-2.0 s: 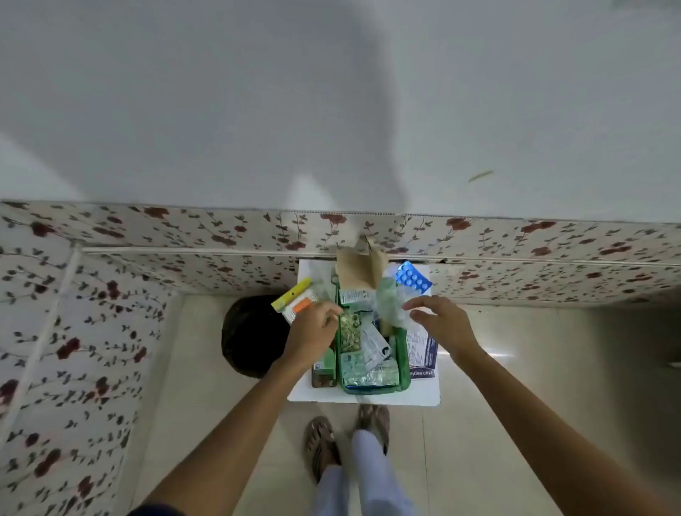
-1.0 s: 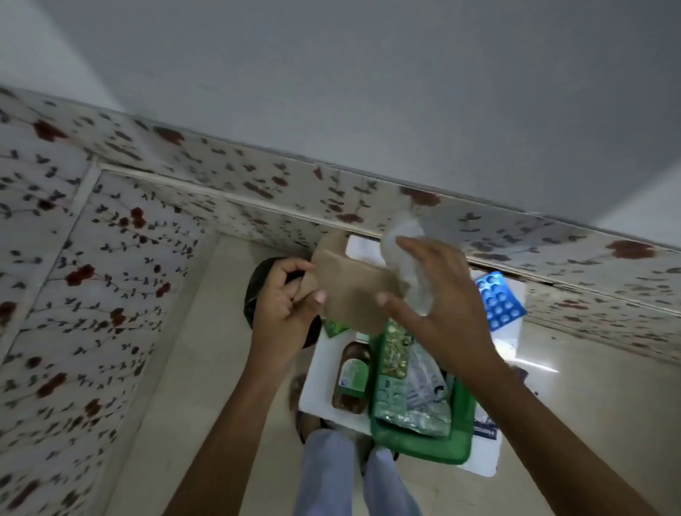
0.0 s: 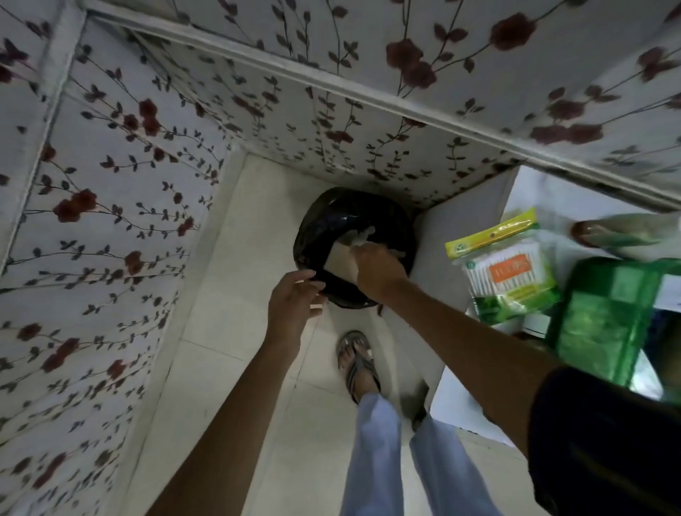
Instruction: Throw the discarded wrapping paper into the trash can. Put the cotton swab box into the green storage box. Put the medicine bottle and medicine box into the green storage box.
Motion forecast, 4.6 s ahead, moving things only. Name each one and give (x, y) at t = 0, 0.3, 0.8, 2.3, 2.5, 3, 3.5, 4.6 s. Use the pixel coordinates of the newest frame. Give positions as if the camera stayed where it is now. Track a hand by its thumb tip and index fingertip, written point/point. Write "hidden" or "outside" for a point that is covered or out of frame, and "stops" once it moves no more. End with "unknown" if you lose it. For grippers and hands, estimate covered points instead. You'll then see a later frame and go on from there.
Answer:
clear plastic wrapper: (367, 239) (353, 255) stops
cotton swab pack: (507, 270) (507, 270) (521, 269) outside stops
large brown medicine bottle: (523, 376) (523, 376) (523, 376) (525, 377) (565, 388) outside outside outside
left hand: (316, 285)/(319, 275) (353, 278)/(357, 267) (495, 260)/(485, 262) (535, 365)/(501, 341) (566, 367)/(530, 338) (672, 380)/(643, 339) (672, 376)/(634, 335) outside
right hand: (366, 267)/(358, 249) (399, 293)/(385, 288) outside outside outside outside outside outside

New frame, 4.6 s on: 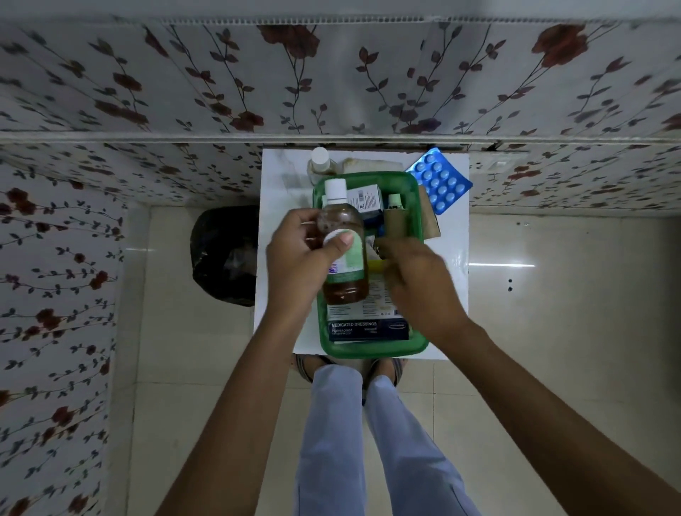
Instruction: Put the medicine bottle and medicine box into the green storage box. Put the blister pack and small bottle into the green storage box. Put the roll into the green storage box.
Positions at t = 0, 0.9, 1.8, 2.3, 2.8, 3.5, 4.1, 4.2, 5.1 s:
blue blister pack: (439, 180) (437, 176) (436, 188) (391, 239) (407, 241) stops
small bottle with white cap: (320, 164) (320, 164) (320, 162) (274, 202) (377, 305) (369, 293) (354, 310) stops
brown bandage roll: (429, 214) (429, 214) (429, 214) (429, 214) (429, 214) (423, 203) (377, 239) stops
white gauze roll: (372, 166) (372, 166) (372, 166) (372, 166) (372, 166) (372, 166) (372, 166) (372, 166) (409, 217)
left hand: (352, 236)/(330, 217) (324, 212)/(326, 185) (320, 153)/(314, 138) (243, 164)/(248, 150) (388, 270)/(381, 255) (371, 274)/(360, 253) (309, 202)/(309, 196) (317, 191)/(311, 184) (315, 192)/(315, 174)
right hand: (390, 265)/(377, 244) (455, 191)/(449, 180) (438, 206)/(460, 174) (409, 268)/(397, 252) (423, 257)/(404, 248) (423, 217)/(440, 193) (418, 191)/(425, 173) (425, 171)/(424, 157) (407, 236)/(429, 207)

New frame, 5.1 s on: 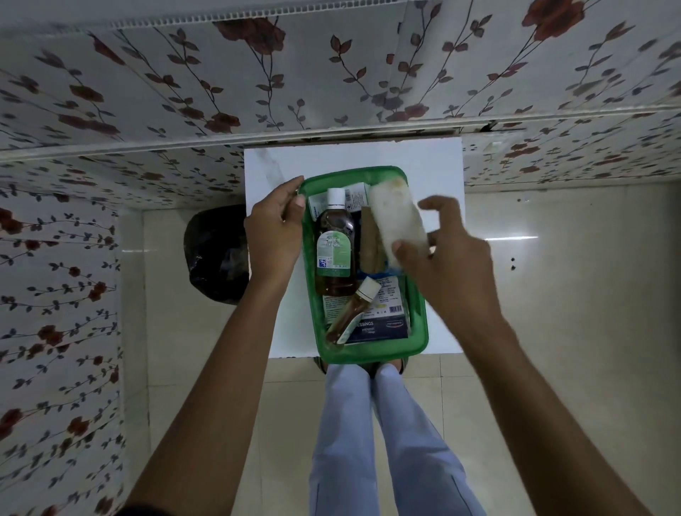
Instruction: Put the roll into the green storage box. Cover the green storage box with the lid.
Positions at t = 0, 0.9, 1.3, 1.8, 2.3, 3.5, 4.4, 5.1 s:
white gauze roll: (398, 218) (393, 246) (391, 241) (391, 241) (391, 241) hidden hidden hidden
green storage box: (363, 265) (363, 265) (363, 265) (353, 270) (320, 258) (344, 291) (351, 277) (351, 277)
green lid with yellow label: hidden hidden hidden hidden (402, 258) (348, 266) (346, 265) (360, 250)
left hand: (299, 196)/(298, 176) (299, 232)/(291, 197) (306, 243)/(305, 208) (300, 285)/(313, 253) (273, 279)/(279, 246) (290, 262)/(292, 242) (307, 264)/(305, 259) (323, 240)/(325, 237)
right hand: (397, 237)/(419, 205) (403, 237)/(406, 216) (400, 242)/(406, 199) (411, 271)/(420, 261) (425, 265)/(426, 253) (371, 265)/(401, 230) (367, 270)/(406, 230) (383, 249)/(407, 232)

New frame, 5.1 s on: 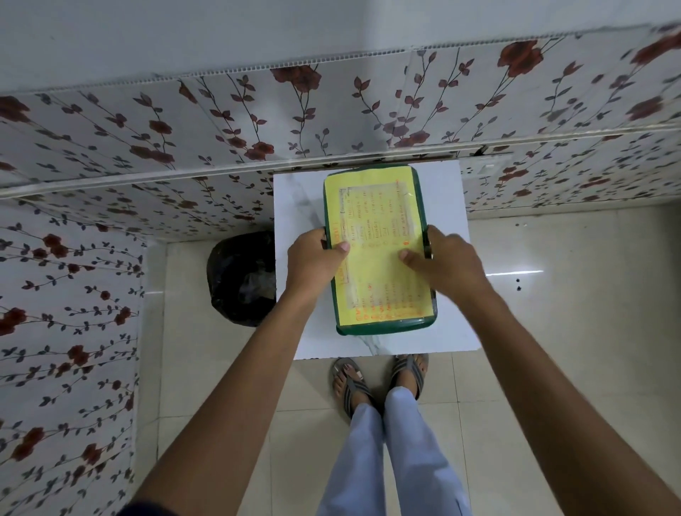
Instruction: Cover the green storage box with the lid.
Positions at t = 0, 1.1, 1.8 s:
left hand: (347, 239)/(348, 238) (362, 269)/(347, 245) (356, 322)/(336, 300)
right hand: (399, 246)/(418, 233) (402, 275)/(410, 231) (403, 314)/(420, 267)

